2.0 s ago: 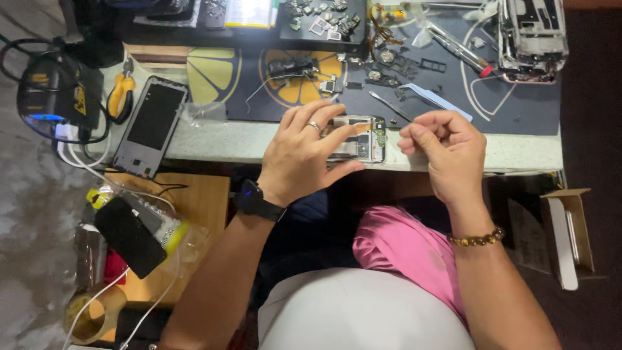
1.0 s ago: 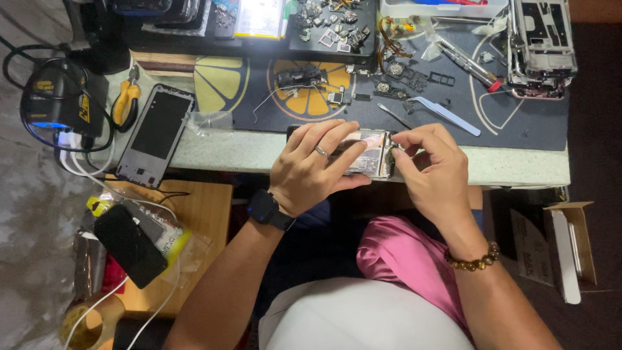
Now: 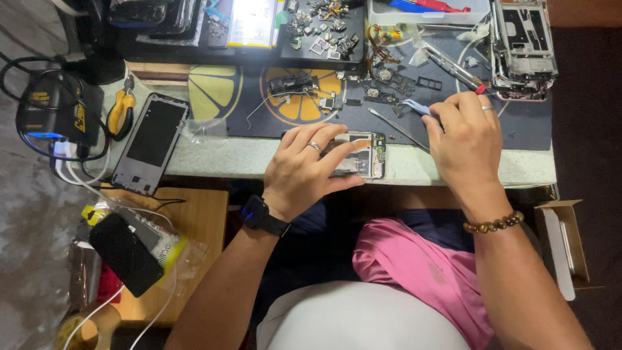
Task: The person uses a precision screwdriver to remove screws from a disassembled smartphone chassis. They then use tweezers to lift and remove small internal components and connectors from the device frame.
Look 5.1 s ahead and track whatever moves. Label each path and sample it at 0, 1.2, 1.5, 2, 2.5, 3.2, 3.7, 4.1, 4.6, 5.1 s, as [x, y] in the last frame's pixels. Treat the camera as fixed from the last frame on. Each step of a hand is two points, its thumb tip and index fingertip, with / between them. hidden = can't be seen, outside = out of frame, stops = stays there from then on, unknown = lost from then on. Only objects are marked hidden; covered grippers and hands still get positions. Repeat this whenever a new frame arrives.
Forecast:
metal pry spudger: [403, 132] [428, 174] [413, 190] [395, 193] [393, 192] [396, 188] [400, 187] [428, 175] [435, 168] [416, 144]
left hand: [360, 178]/[358, 139] [361, 179]/[356, 145] [364, 178]/[357, 145] [364, 179]/[356, 145] [363, 177]/[361, 143] [368, 175]/[364, 142] [366, 146]/[380, 134] [376, 145]/[379, 124] [374, 143]/[374, 136] [370, 157]/[373, 137]
right hand: [424, 120]/[432, 115] [423, 171]/[425, 167] [403, 188]/[411, 181] [395, 197]/[394, 186] [394, 202]/[388, 186] [389, 192]/[389, 180] [390, 184]/[392, 171] [419, 173]/[420, 164] [435, 164]/[429, 160] [397, 136]/[391, 131]

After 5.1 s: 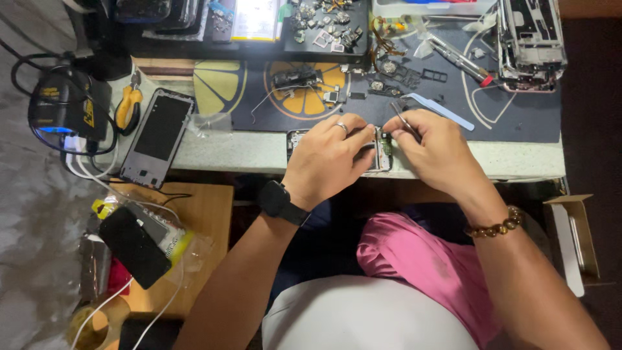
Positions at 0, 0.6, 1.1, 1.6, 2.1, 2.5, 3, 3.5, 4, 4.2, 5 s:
metal pry spudger: [418, 138] [407, 128] [411, 135] [429, 163] [430, 163] [430, 160] [421, 158] [428, 153] [435, 144] [435, 146] [427, 127]
small green circuit board: [387, 144] [387, 144] [387, 144] [387, 144] [387, 144] [388, 144] [388, 140] [393, 132] [392, 132] [395, 130] [368, 108]
left hand: [370, 151]/[374, 131] [370, 152]/[372, 132] [370, 153]/[373, 134] [370, 150]/[380, 133] [380, 182]/[376, 137] [378, 177]/[376, 136] [376, 176]/[375, 137] [379, 174]/[374, 133] [378, 144]/[375, 132] [381, 139]/[379, 135] [353, 112]/[349, 114]
right hand: [398, 130]/[393, 126] [382, 135]/[386, 130] [391, 134]/[383, 134] [410, 159]/[401, 150] [400, 150]/[397, 154] [399, 144]/[400, 152] [386, 146]/[392, 153] [398, 142]/[403, 144] [412, 137]/[412, 128] [410, 138]/[411, 128] [411, 123]/[405, 110]

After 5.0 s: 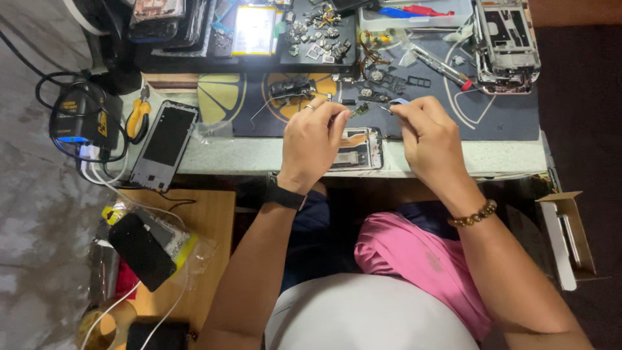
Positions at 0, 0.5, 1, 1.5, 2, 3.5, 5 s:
metal pry spudger: [416, 125] [409, 129] [401, 131] [402, 132] [404, 135] [402, 126] [402, 126]
small green circuit board: [360, 109] [360, 110] [359, 122] [363, 122] [359, 130] hidden hidden
orange flex ribbon cable: [349, 142] [349, 142] [349, 142] [349, 142] [349, 142] [349, 142] [335, 140]
left hand: [347, 115]/[344, 116] [348, 117]/[344, 119] [349, 121]/[346, 123] [352, 130]/[354, 122] [355, 128]/[351, 128] [308, 28]/[295, 29] [349, 170]/[332, 107]
right hand: [401, 122]/[396, 111] [394, 118]/[396, 112] [373, 131]/[374, 114] [376, 132]/[380, 116] [381, 130]/[382, 124] [365, 138]/[373, 129] [362, 145]/[369, 141]

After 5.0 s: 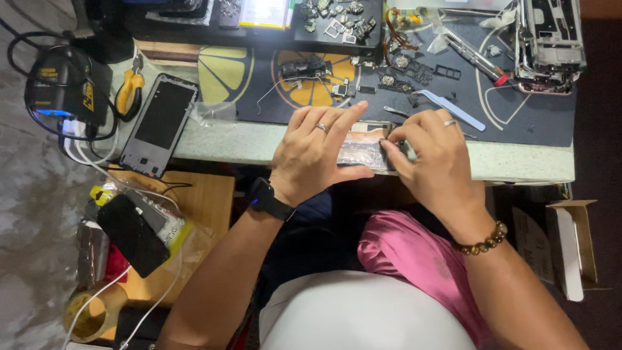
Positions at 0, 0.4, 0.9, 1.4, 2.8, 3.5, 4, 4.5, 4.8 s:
opened smartphone chassis: [350, 147] [348, 147] [348, 146] [349, 146] [349, 147] [358, 140] [358, 142] [349, 140] [355, 128]
orange flex ribbon cable: [360, 138] [359, 137] [358, 137] [359, 138] [357, 137] [370, 137] [372, 140] [356, 133] [366, 123]
left hand: [370, 172]/[361, 101] [368, 175]/[358, 99] [369, 175]/[361, 103] [370, 173]/[364, 104] [333, 177]/[341, 159] [326, 177]/[342, 154] [329, 153]/[341, 145] [307, 118]/[298, 104] [316, 95]/[326, 75]
right hand: [387, 145]/[396, 141] [383, 144]/[389, 144] [408, 134]/[414, 131] [388, 142]/[399, 139] [458, 121]/[463, 119] [489, 79]/[487, 76] [402, 142]/[403, 133] [342, 154]/[348, 154] [348, 152]/[354, 153]

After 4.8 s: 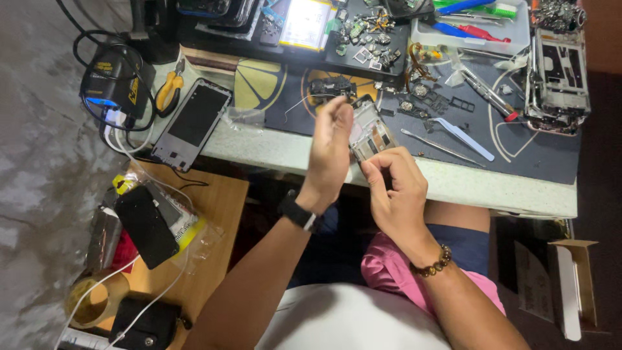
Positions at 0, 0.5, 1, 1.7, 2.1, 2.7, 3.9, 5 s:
opened smartphone chassis: [374, 144] [371, 142] [361, 145] [359, 148] [363, 145] [371, 127] [370, 119] [371, 130]
translucent plastic film: hidden hidden hidden hidden [426, 150] [438, 133] [428, 141] [458, 133]
orange flex ribbon cable: [385, 140] hidden hidden hidden hidden hidden hidden [381, 122]
left hand: [343, 110]/[351, 96] [328, 105]/[379, 99] [322, 110]/[371, 107] [320, 110]/[367, 103] [331, 112]/[380, 112] [359, 117]/[393, 126] [358, 118]/[389, 125] [384, 135]/[392, 128]
right hand: [366, 164]/[372, 166] [357, 156]/[366, 157] [359, 151]/[368, 156] [369, 151]/[381, 154] [381, 156]/[384, 157] [383, 149]/[386, 155] [382, 159]/[391, 159] [391, 133]/[413, 129]

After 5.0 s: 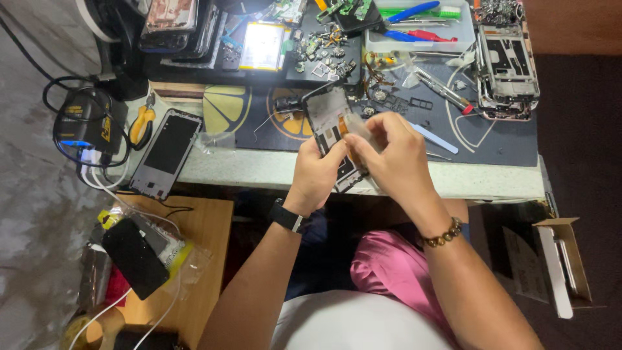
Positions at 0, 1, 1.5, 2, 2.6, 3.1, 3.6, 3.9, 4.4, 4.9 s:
opened smartphone chassis: [335, 137] [323, 129] [329, 128] [332, 131] [336, 134] [343, 136] [350, 135] stops
translucent plastic film: [359, 134] [366, 176] [422, 200] [450, 69] [404, 86] stops
orange flex ribbon cable: [343, 128] [338, 137] [343, 135] [345, 137] [349, 139] [355, 143] [357, 146] [358, 152] [364, 154] [370, 153]
left hand: [347, 141]/[354, 133] [330, 121]/[337, 113] [340, 127]/[341, 115] [344, 135]/[345, 115] [338, 138]/[347, 115] [345, 137]/[348, 117] [352, 140]/[355, 124] [351, 138]/[356, 123] stops
right hand: [352, 137]/[371, 132] [370, 153]/[375, 165] [420, 183]/[422, 176] [467, 71]/[465, 68] [417, 88]/[427, 79] [358, 124]/[344, 108] [360, 126]/[362, 120] [365, 139]/[368, 132] [374, 160]/[376, 156] [396, 154]/[396, 152]

